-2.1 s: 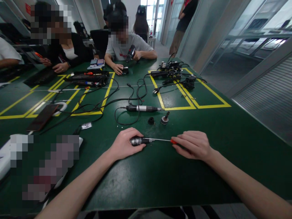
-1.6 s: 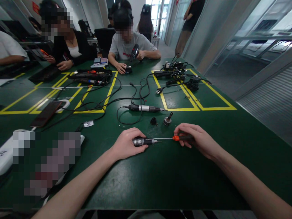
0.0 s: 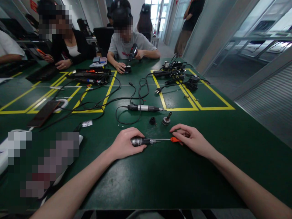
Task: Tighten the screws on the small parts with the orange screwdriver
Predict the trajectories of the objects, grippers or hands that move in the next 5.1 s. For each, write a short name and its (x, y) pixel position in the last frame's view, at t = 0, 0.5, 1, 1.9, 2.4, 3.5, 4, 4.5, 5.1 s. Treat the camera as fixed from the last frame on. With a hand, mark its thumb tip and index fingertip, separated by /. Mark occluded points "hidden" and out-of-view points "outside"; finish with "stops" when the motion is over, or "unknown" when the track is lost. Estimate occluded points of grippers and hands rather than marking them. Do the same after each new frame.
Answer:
right hand: (170, 133)/(171, 134) (170, 136)/(170, 142) (169, 139)/(167, 142) (169, 139)/(166, 140) (170, 139)/(167, 141) (170, 140)/(167, 139) (169, 139)/(168, 139) (171, 136)/(168, 136) (171, 136)/(171, 130)

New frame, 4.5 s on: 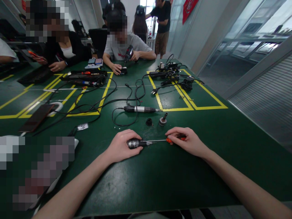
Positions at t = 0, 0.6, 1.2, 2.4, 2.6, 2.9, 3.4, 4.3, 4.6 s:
right hand: (167, 137)/(164, 137) (168, 137)/(167, 131) (167, 134)/(168, 133) (166, 131)/(166, 134) (165, 137)/(166, 131) (166, 130)/(166, 136) (167, 127)/(165, 134) (164, 136)/(163, 132) (165, 133)/(164, 136)

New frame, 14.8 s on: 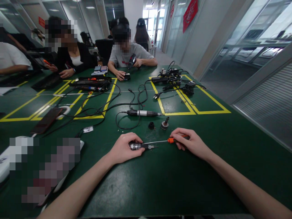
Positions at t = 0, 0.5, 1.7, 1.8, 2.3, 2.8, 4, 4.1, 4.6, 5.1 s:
right hand: (170, 134)/(171, 140) (169, 136)/(171, 140) (169, 137)/(170, 138) (169, 139)/(171, 136) (170, 136)/(170, 134) (169, 137)/(170, 135) (169, 134)/(171, 140) (170, 133)/(171, 140) (170, 134)/(170, 138) (171, 132)/(169, 137)

